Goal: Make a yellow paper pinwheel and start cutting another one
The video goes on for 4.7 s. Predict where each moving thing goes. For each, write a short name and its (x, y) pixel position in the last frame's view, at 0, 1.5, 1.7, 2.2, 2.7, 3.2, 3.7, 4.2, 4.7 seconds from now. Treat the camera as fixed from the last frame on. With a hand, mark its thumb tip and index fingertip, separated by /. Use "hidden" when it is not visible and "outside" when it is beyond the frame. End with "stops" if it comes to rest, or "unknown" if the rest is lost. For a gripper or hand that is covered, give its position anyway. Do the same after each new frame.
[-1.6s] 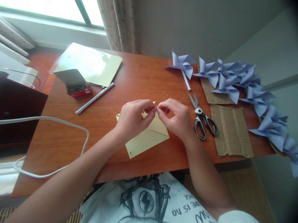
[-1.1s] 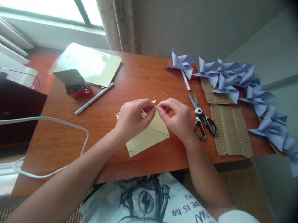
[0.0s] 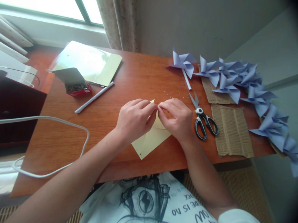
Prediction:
left hand: (155, 110)/(155, 113) (153, 108)/(156, 109) (157, 108)/(158, 112) (156, 110)/(157, 113) (155, 111)/(158, 112) (158, 110)/(158, 111) (157, 109)/(157, 111) (160, 110)/(158, 111) (161, 111)/(159, 113)
right hand: (160, 108)/(158, 111) (162, 106)/(158, 107) (161, 106)/(160, 106) (159, 108)/(161, 107) (160, 108)/(161, 108) (159, 108)/(160, 109) (187, 100)/(184, 99) (200, 126)/(206, 114) (193, 128)/(198, 111)

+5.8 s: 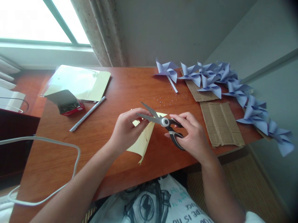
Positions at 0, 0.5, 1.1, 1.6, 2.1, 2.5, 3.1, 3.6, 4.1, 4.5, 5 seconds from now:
yellow paper square with diagonal cuts: (143, 136) (143, 136) (143, 136) (143, 135) (143, 136) (143, 136) (142, 136) (138, 134) stops
black and white scissors: (167, 123) (166, 124) (169, 121) (191, 113) (189, 114) stops
left hand: (151, 119)/(153, 119) (151, 119)/(153, 118) (152, 118)/(152, 120) (151, 118)/(151, 120) (150, 118)/(151, 120) (150, 118)/(150, 121) (150, 119)/(151, 121) (143, 113)/(144, 114) (140, 112)/(141, 111) (140, 113)/(142, 111) (144, 111)/(142, 113)
right hand: (167, 133)/(168, 116) (166, 133)/(167, 117) (166, 131)/(169, 118) (187, 124)/(192, 114) (191, 123)/(193, 116) (201, 122)/(203, 116) (211, 127)/(212, 122) (147, 122)/(145, 110) (143, 110)/(142, 111) (142, 111)/(143, 112) (143, 113)/(142, 114)

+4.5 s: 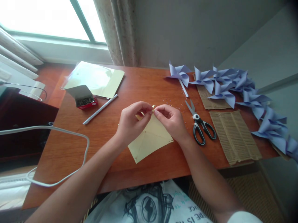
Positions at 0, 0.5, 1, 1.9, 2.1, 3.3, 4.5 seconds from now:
yellow paper square with diagonal cuts: (146, 133) (148, 133) (148, 136) (156, 115) (149, 119) (148, 131) (146, 133)
left hand: (151, 114)/(153, 112) (155, 113)/(152, 114) (153, 112)/(152, 114) (144, 102)/(143, 104) (142, 102)/(139, 104) (154, 113)/(154, 114) (156, 115)/(156, 117)
right hand: (154, 112)/(153, 113) (154, 114)/(153, 115) (152, 116)/(153, 117) (175, 102)/(176, 102) (176, 101)/(176, 99) (156, 111)/(157, 111) (159, 111)/(157, 112)

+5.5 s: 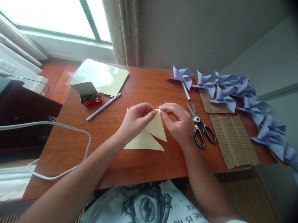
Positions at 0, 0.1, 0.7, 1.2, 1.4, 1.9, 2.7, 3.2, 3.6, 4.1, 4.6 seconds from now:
right hand: (162, 112)/(159, 111) (165, 110)/(161, 108) (160, 111)/(159, 113) (160, 112)/(159, 113) (160, 112)/(159, 113) (160, 112)/(159, 114) (161, 114)/(160, 116) (160, 112)/(159, 115) (160, 113)/(159, 115) (160, 114)/(158, 117) (160, 114)/(158, 118)

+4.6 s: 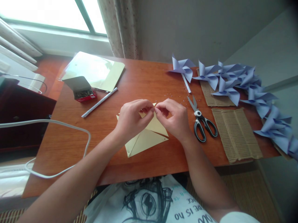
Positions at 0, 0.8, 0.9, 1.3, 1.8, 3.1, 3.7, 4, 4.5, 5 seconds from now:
left hand: (151, 111)/(153, 114) (155, 110)/(155, 113) (154, 110)/(155, 113) (153, 110)/(154, 114) (152, 110)/(152, 114) (157, 108)/(156, 111) (158, 110)/(157, 113) (155, 111)/(157, 114) (157, 110)/(156, 111) (157, 110)/(156, 111)
right hand: (157, 109)/(155, 113) (158, 108)/(157, 110) (158, 108)/(157, 111) (159, 109)/(157, 113) (157, 110)/(153, 113) (160, 106)/(158, 107) stops

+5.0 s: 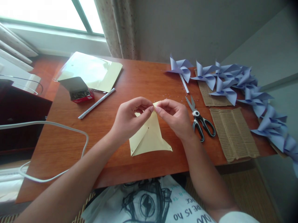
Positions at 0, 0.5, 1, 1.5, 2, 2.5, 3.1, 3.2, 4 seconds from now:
black and white scissors: (197, 118) (197, 118) (197, 118) (197, 118) (197, 117) (201, 115) (171, 118) stops
right hand: (155, 109)/(156, 109) (156, 110)/(157, 111) (156, 110)/(156, 110) (157, 107)/(157, 108) (201, 127)/(206, 117) (194, 127)/(199, 114) (169, 130)/(173, 112) stops

